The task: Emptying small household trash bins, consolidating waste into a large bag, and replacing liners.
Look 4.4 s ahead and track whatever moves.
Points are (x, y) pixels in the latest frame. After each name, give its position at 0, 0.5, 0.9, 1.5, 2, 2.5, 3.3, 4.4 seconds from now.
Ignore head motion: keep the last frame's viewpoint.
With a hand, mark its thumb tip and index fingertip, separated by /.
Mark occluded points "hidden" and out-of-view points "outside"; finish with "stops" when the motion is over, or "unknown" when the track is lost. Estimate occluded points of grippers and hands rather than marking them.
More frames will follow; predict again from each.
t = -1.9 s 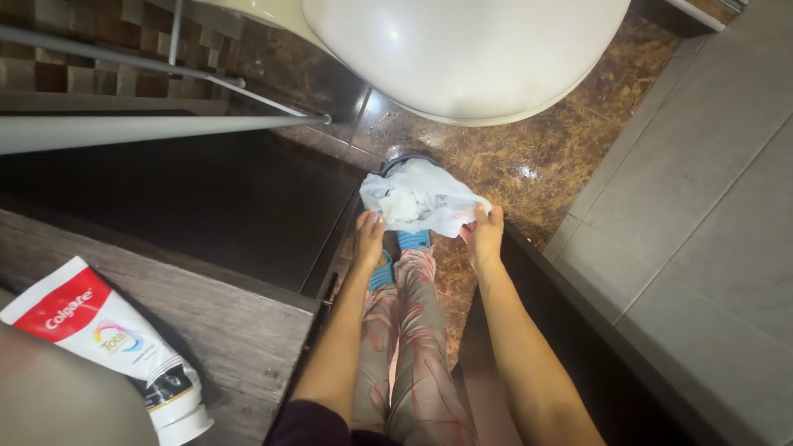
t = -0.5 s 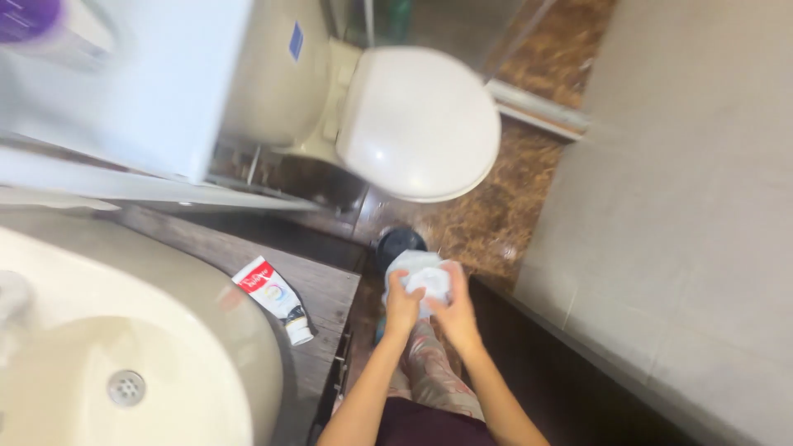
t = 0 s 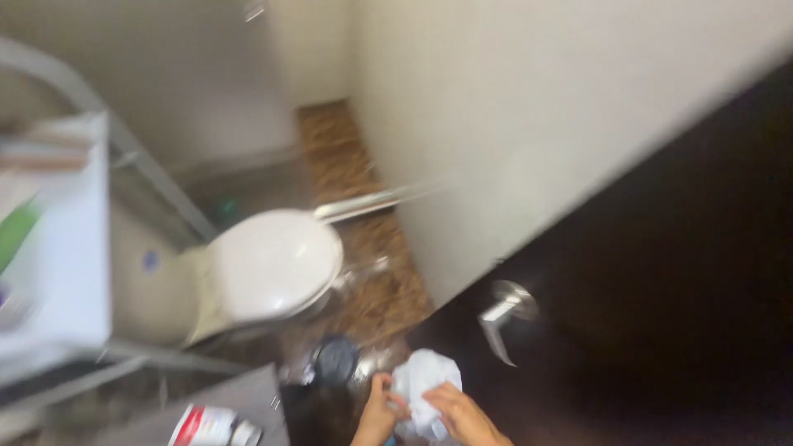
small filled white trash bag: (425, 390) outside outside outside outside outside (638, 278) (601, 303)
large black garbage bag: hidden hidden hidden hidden (587, 320) (587, 320) (552, 300) (564, 288)
left hand: (412, 411)/(395, 379) outside outside outside outside outside (588, 356)/(573, 343) (634, 337)/(634, 339)
right hand: (443, 419)/(425, 402) outside outside outside outside outside (667, 279)/(651, 277) (616, 302)/(607, 301)

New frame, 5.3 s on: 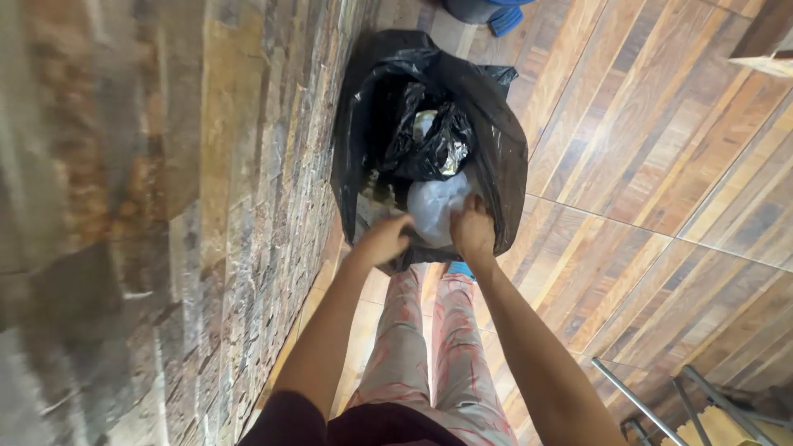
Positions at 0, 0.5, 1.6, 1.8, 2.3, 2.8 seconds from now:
small filled white trash bag: (437, 208) (447, 191) (443, 232) (443, 232) (443, 232) hidden
large black garbage bag: (428, 149) (428, 156) (418, 175) (418, 175) (418, 175) hidden
left hand: (407, 242)/(413, 225) (381, 236)/(383, 231) (430, 382)/(431, 368) (466, 427)/(454, 414) outside outside
right hand: (446, 215)/(469, 192) (442, 199)/(448, 188) outside outside outside outside

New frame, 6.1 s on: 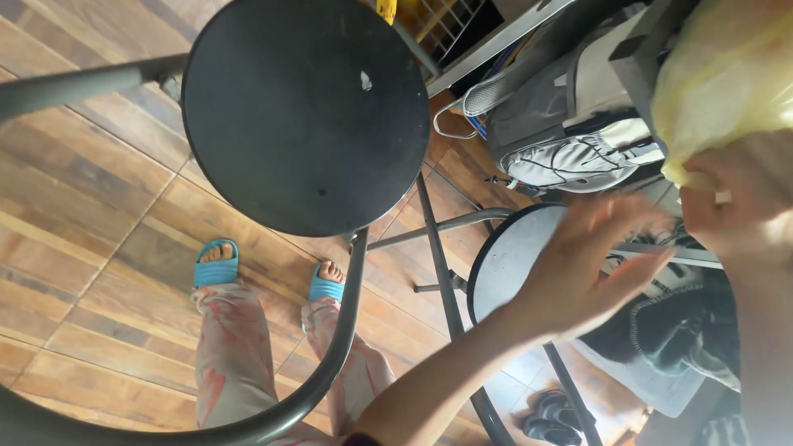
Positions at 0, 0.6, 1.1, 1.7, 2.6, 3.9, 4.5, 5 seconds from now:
yellow plastic bag: (725, 81) (671, 100) (525, 96) (459, 200) hidden outside (225, 205) (288, 104)
plain white plastic bag: hidden (724, 196) hidden hidden outside outside (375, 213) (367, 210)
white plastic bag with orange print: hidden hidden hidden hidden hidden (390, 309) (239, 250) (97, 350)
left hand: (661, 274)/(647, 237) (665, 65)/(643, 26) (447, 96)/(454, 67) (345, 166)/(369, 140) unknown
right hand: (698, 168)/(687, 165) (677, 178)/(715, 151) unknown

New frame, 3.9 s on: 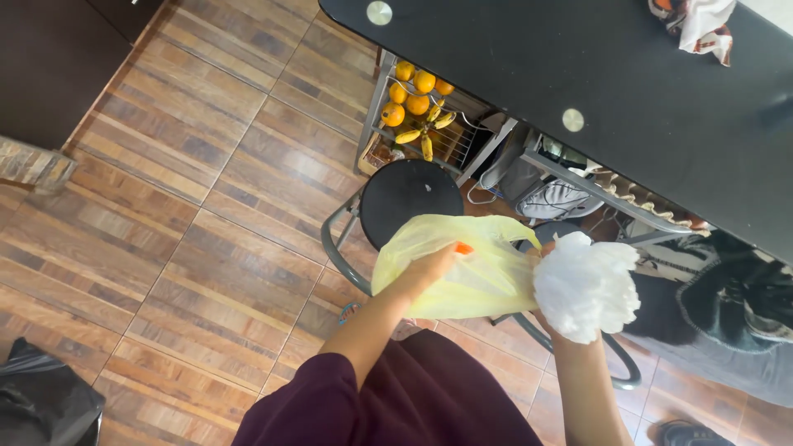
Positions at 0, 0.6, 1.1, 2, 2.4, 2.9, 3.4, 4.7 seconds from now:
yellow plastic bag: (461, 266) (422, 213) (418, 196) (425, 218) (410, 228) (408, 316) (408, 316) hidden
plain white plastic bag: (585, 287) (449, 233) (445, 240) (433, 249) (428, 252) (428, 252) (428, 252) hidden
white plastic bag with orange print: (462, 249) (414, 238) (391, 260) (396, 238) (368, 269) (354, 283) (274, 387) outside
left hand: (459, 252)/(469, 238) (399, 223)/(405, 221) (381, 247)/(390, 233) (373, 233)/(370, 214) (336, 253)/(343, 245) (282, 311)/(304, 294) (208, 429)/(195, 412) outside
right hand: (547, 249)/(542, 240) (468, 222)/(464, 207) (454, 221)/(469, 209) (458, 246)/(464, 224) (445, 258)/(448, 215) (392, 238)/(385, 231) (266, 329)/(244, 311) outside

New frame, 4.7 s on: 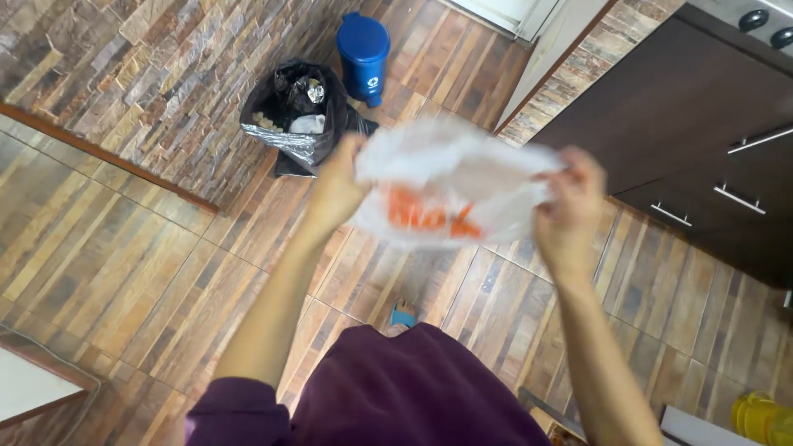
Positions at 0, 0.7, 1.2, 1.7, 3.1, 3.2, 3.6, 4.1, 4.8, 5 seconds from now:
white plastic bag with orange print: (449, 186) (426, 64) (415, 74) (397, 67) (369, 37) (375, 27) (376, 48) (367, 58) (364, 35) (363, 22)
left hand: (372, 193)/(363, 150) (343, 126)/(339, 101) (347, 70)/(356, 66) (356, 117)/(350, 109) (349, 57)/(351, 58) (356, 47)/(353, 39) (365, 70)/(363, 64) (350, 73)/(348, 76) (343, 24)/(336, 20) (340, 21)/(335, 20)
right hand: (545, 217)/(532, 189) (513, 148)/(516, 123) (461, 75)/(473, 90) (432, 38)/(420, 11) outside (379, 1)/outside (381, 28)/(385, 21) (379, 30)/(380, 33) (383, 48)/(382, 37) (383, 26)/(384, 14)

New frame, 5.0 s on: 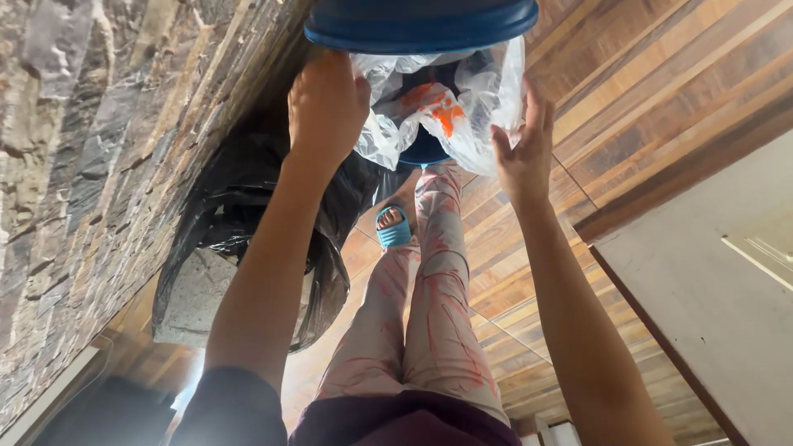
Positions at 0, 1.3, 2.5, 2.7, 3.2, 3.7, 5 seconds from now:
white plastic bag with orange print: (436, 109) (426, 152) (436, 142) (435, 140) (420, 152) (426, 148) (389, 223)
left hand: (359, 86)/(345, 78) (376, 195)/(379, 180) (348, 61)/(340, 52) (347, 62)/(336, 53) (393, 129)/(383, 130) (381, 113)/(394, 115) (276, 429)/(282, 416)
right hand: (493, 127)/(521, 81) (463, 163)/(488, 106) (496, 42)/(478, 48) (519, 74)/(516, 69) (404, 132)/(399, 112) (386, 108)/(380, 89) (525, 411)/(525, 395)

